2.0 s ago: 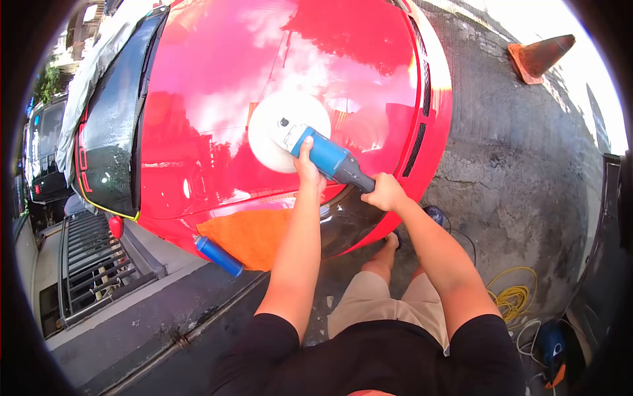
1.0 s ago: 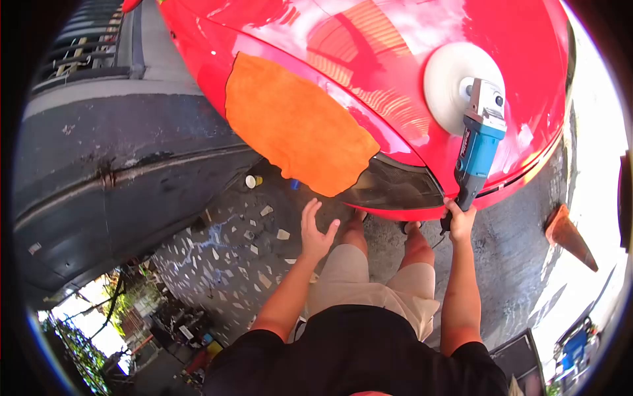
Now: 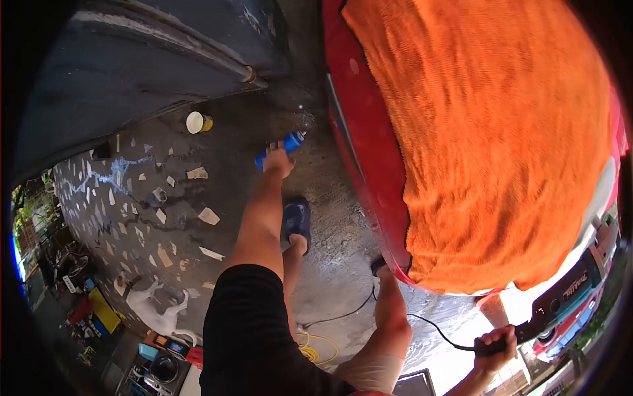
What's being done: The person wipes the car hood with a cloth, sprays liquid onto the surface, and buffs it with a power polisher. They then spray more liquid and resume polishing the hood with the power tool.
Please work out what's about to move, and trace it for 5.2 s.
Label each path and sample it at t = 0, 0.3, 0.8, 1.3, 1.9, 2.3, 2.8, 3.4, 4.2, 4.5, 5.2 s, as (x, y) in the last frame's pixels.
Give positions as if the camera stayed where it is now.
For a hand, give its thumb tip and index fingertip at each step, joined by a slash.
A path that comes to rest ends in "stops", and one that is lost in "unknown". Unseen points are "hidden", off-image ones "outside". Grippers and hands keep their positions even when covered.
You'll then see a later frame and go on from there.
blue power polisher with white pad: (572, 289) (573, 286) (563, 293) (561, 290) (569, 261) (598, 218) (582, 250) (579, 273) (585, 272) (585, 266) (568, 290)
orange microfiber cloth: (490, 139) (490, 139) (490, 139) (490, 139) (492, 148) hidden hidden hidden hidden hidden outside
blue bottle: (280, 149) (283, 161) (295, 155) (289, 159) stops
left hand: (293, 160)/(281, 141) (297, 162)/(289, 144) (302, 164)/(285, 155) (303, 161)/(279, 150) (473, 279)/(416, 248) unknown
right hand: (515, 330)/(505, 334) (527, 320)/(516, 323) (525, 318)/(514, 321) (511, 320)/(504, 323) (510, 313)/(506, 318) (548, 286)/(538, 291) (522, 332)/(517, 321) (532, 322)/(524, 323) (542, 319)/(531, 315) (539, 332)/(527, 307) outside

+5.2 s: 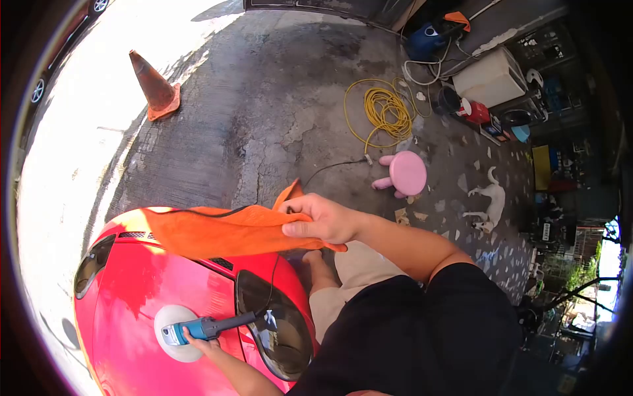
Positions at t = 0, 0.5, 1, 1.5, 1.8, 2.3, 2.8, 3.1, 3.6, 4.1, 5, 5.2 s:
blue power polisher with white pad: (193, 331) (203, 333) (204, 337) (201, 335) (178, 291) (169, 294) (168, 285) (171, 263) (165, 280) (165, 308) (162, 340) (165, 327)
orange microfiber cloth: (242, 230) (439, 179) (411, 172) stops
left hand: (182, 328)/(191, 320) (192, 330)/(203, 321) (201, 334)/(213, 323) (204, 327)/(206, 327) (179, 285)/(184, 287) (170, 288)/(171, 296) (170, 277)/(169, 283) (176, 256)/(173, 261) (170, 273)/(168, 278) (168, 302)/(167, 305) (162, 339)/(173, 333) (165, 327)/(173, 318)
right hand: (283, 233)/(278, 232) (439, 160)/(440, 153) (294, 271)/(288, 258) (237, 329)/(239, 317) (217, 305)/(223, 301) (203, 308)/(214, 305) (191, 292)/(192, 276) (189, 275)/(196, 269) (185, 291)/(192, 284) (185, 320)/(193, 309) (209, 354)/(218, 348) (218, 336)/(224, 327)

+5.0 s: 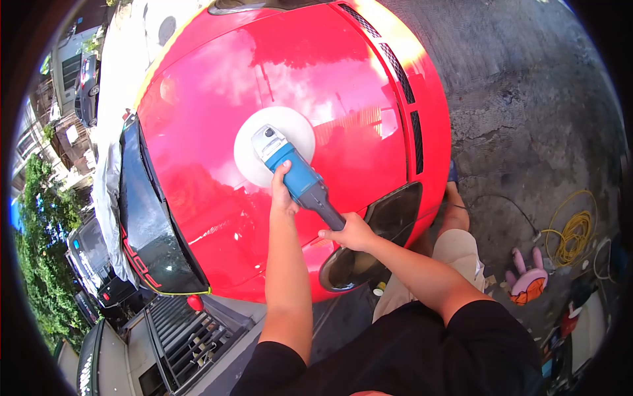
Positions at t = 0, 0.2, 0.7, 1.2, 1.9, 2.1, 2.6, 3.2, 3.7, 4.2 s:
blue power polisher with white pad: (282, 158) (303, 151) (332, 140) (382, 121) (408, 154) (416, 174) (407, 95) (405, 167) (418, 218) (424, 168)
left hand: (286, 161)/(301, 160) (308, 157)/(323, 150) (338, 144)/(353, 139) (390, 125)/(400, 127) (420, 159)/(418, 158) (431, 177)/(425, 174) (423, 95)/(411, 99) (422, 171)/(410, 166) (431, 223)/(421, 215) (439, 171)/(430, 168)
right hand: (320, 234)/(332, 233) (351, 230)/(362, 225) (387, 217)/(396, 212) (423, 206)/(430, 204) (440, 238)/(445, 236) (443, 256)/(447, 254) (439, 185)/(444, 186) (425, 250)/(430, 248) (433, 291)/(436, 290) (446, 252)/(449, 253)

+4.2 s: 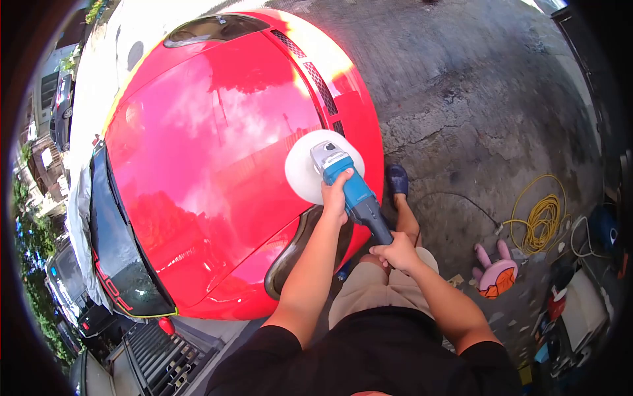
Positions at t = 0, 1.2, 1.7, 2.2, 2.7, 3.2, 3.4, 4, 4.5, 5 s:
blue power polisher with white pad: (337, 170) (335, 193) (347, 219) (330, 127) (334, 146) (347, 203) (347, 215) (329, 226) (336, 223) (333, 215)
left hand: (351, 171)/(346, 170) (349, 197)/(343, 192) (359, 221)/(352, 216) (341, 125)/(339, 127) (348, 147)/(344, 147) (359, 206)/(351, 200) (360, 220)/(352, 212) (345, 229)/(325, 221) (352, 230)/(327, 223) (349, 219)/(326, 214)
right hand: (372, 250)/(377, 250) (364, 269)/(370, 268) (372, 287)/(376, 285) (365, 205)/(372, 207) (366, 228)/(372, 228) (370, 276)/(375, 275) (369, 284)/(374, 283) (344, 276)/(350, 260) (337, 272)/(346, 255) (345, 264)/(352, 247)

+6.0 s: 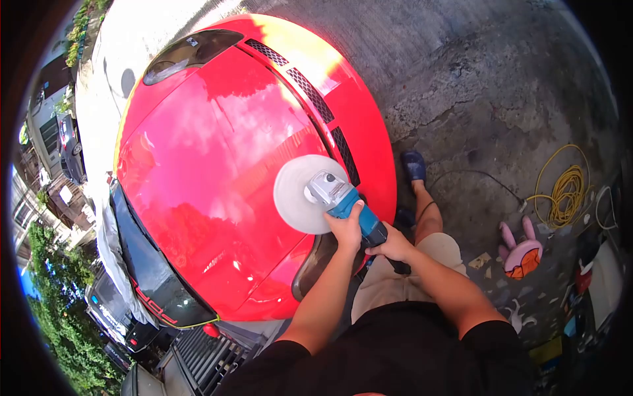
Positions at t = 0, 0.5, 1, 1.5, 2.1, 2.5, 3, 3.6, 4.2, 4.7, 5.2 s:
blue power polisher with white pad: (341, 203) (316, 153) (339, 212) (301, 273) (357, 249) (298, 286) (354, 254) (315, 281) (360, 247) (362, 241) (362, 231)
left hand: (360, 201)/(336, 202) (333, 151)/(315, 154) (355, 217)/(336, 210) (310, 274)/(298, 268) (367, 257)/(352, 247) (304, 287)/(302, 280) (363, 258)/(353, 253) (319, 282)/(315, 274) (371, 251)/(356, 245) (376, 244)/(358, 239) (375, 236)/(357, 233)
right hand: (367, 253)/(373, 232) (345, 209)/(354, 187) (358, 260)/(368, 237) (336, 304)/(340, 281) (371, 291)/(382, 272) (338, 314)/(341, 287) (385, 291)/(393, 267) (332, 299)/(340, 270) (371, 265)/(373, 252) (375, 260)/(373, 250) (375, 250)/(374, 243)

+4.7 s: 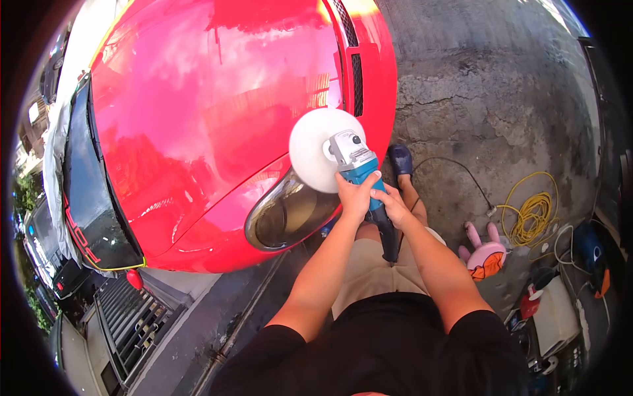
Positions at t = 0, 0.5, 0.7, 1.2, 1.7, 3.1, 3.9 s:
blue power polisher with white pad: (358, 168) (361, 156) (355, 171) (361, 164) (362, 153) (262, 200) (304, 164)
left hand: (376, 173)/(351, 168) (379, 162)/(353, 160) (376, 171)/(348, 170) (385, 164)/(347, 167) (385, 153)/(350, 156) (265, 192)/(267, 198) (306, 154)/(302, 174)
right hand: (371, 191)/(364, 186) (376, 179)/(368, 177) (373, 189)/(366, 186) (382, 180)/(369, 180) (382, 172)/(370, 170) (275, 211)/(287, 198) (329, 168)/(328, 163)

